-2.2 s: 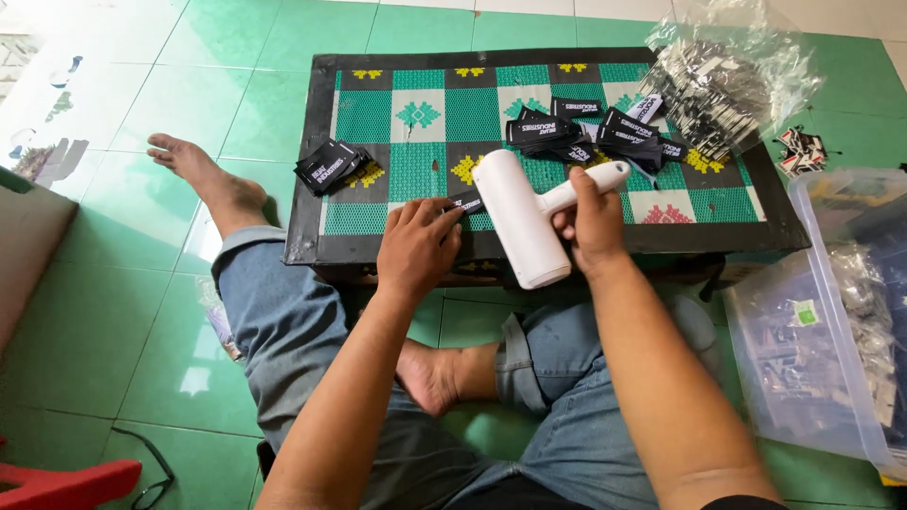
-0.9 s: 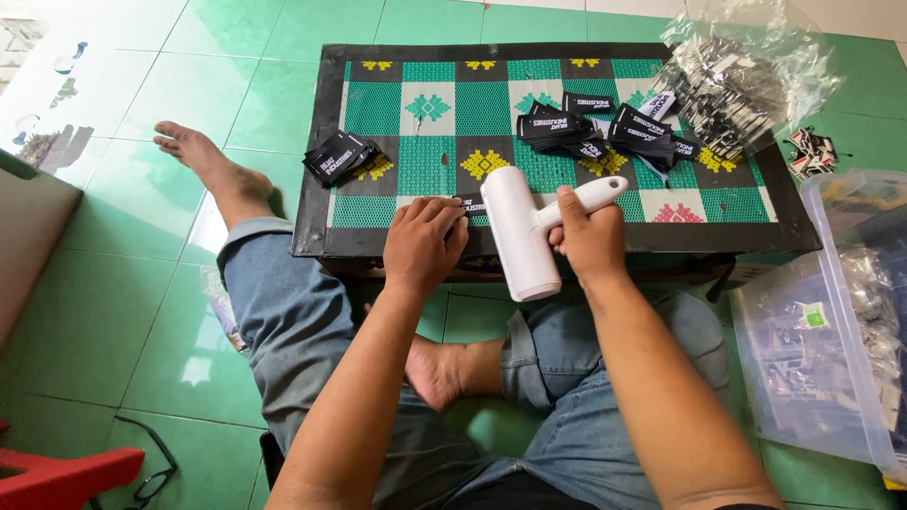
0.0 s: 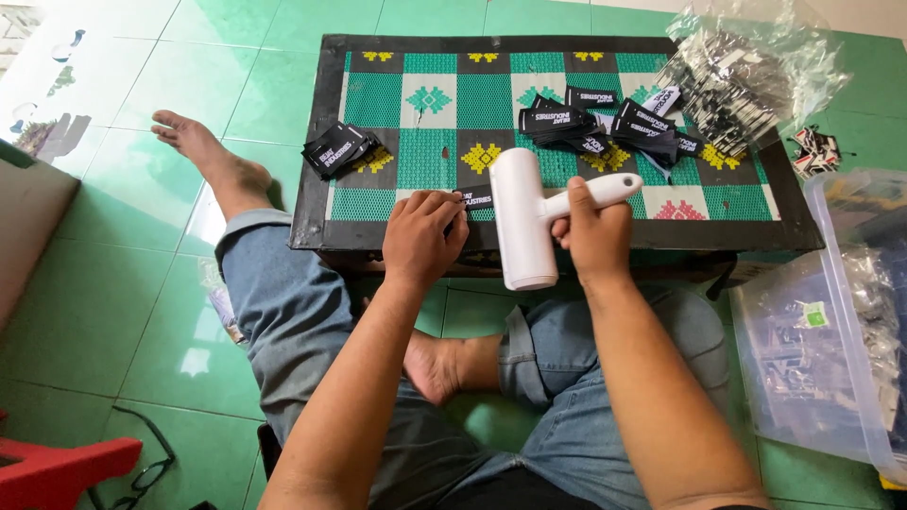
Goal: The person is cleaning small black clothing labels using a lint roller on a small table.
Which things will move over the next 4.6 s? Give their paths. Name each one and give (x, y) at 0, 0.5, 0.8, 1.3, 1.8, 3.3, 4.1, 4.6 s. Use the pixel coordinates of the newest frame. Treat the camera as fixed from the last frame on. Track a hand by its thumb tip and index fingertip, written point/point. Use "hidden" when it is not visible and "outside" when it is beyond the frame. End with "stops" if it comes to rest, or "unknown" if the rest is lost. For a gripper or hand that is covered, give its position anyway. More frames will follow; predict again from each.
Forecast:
white lint roller: (530, 217) (526, 216) (523, 223) (516, 224) (509, 221) (538, 221) (570, 197) (569, 200)
left hand: (465, 212)/(463, 205) (463, 213)/(462, 208) (461, 211)/(462, 207) (463, 211)/(462, 208) (461, 211)/(461, 208) (463, 214)/(464, 208) (472, 230)/(470, 216) (464, 214)/(475, 213)
right hand: (573, 177)/(555, 219) (571, 179)/(552, 221) (562, 185)/(549, 226) (554, 184)/(541, 221) (546, 178)/(534, 215) (574, 178)/(565, 213) (630, 162)/(613, 183) (628, 166)/(610, 187)

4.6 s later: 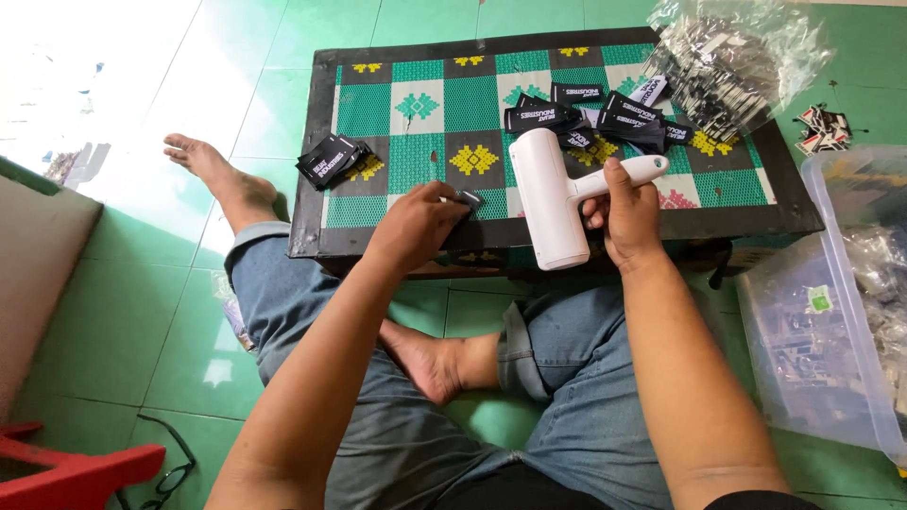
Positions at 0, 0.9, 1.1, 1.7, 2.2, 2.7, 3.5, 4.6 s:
white lint roller: (556, 197) (554, 198) (555, 197) (487, 220) (520, 205) (524, 211) (501, 211) (510, 211)
black clothing label: (468, 201) (465, 198) (467, 191) (440, 190) (464, 192) stops
left hand: (453, 216)/(464, 214) (453, 219)/(456, 207) (457, 220)/(461, 193) (445, 216)/(447, 204) stops
right hand: (611, 160)/(596, 182) (609, 160)/(596, 182) (609, 159)/(596, 181) (517, 176)/(508, 210) (563, 164)/(548, 203) (555, 166)/(545, 209) (535, 169)/(523, 213) (540, 173)/(529, 218)

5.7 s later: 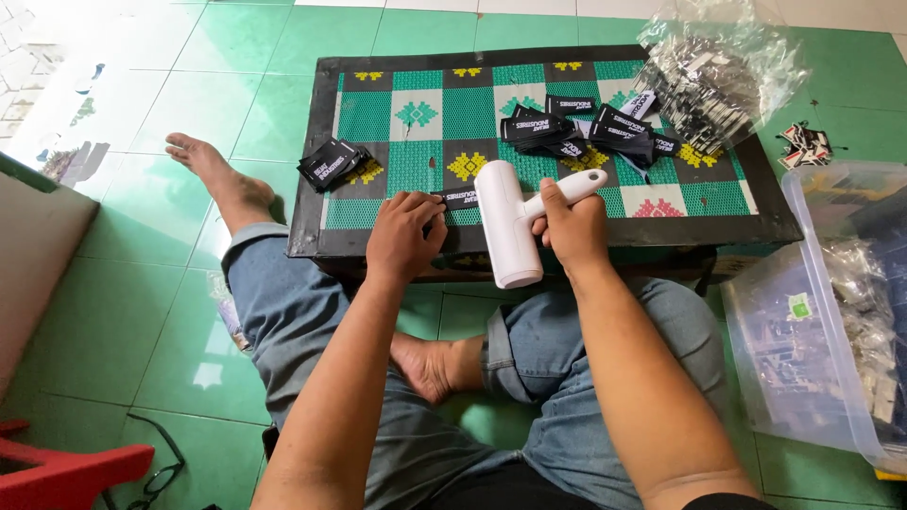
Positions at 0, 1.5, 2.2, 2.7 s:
white lint roller: (516, 221) (501, 223) (525, 219) (554, 177)
left hand: (440, 218)/(445, 210) (441, 216)/(444, 210) (440, 219)/(445, 211) (440, 196)/(436, 170)
right hand: (545, 182)/(533, 223) (533, 185)/(524, 216) (562, 180)/(552, 208) (613, 166)/(601, 180)

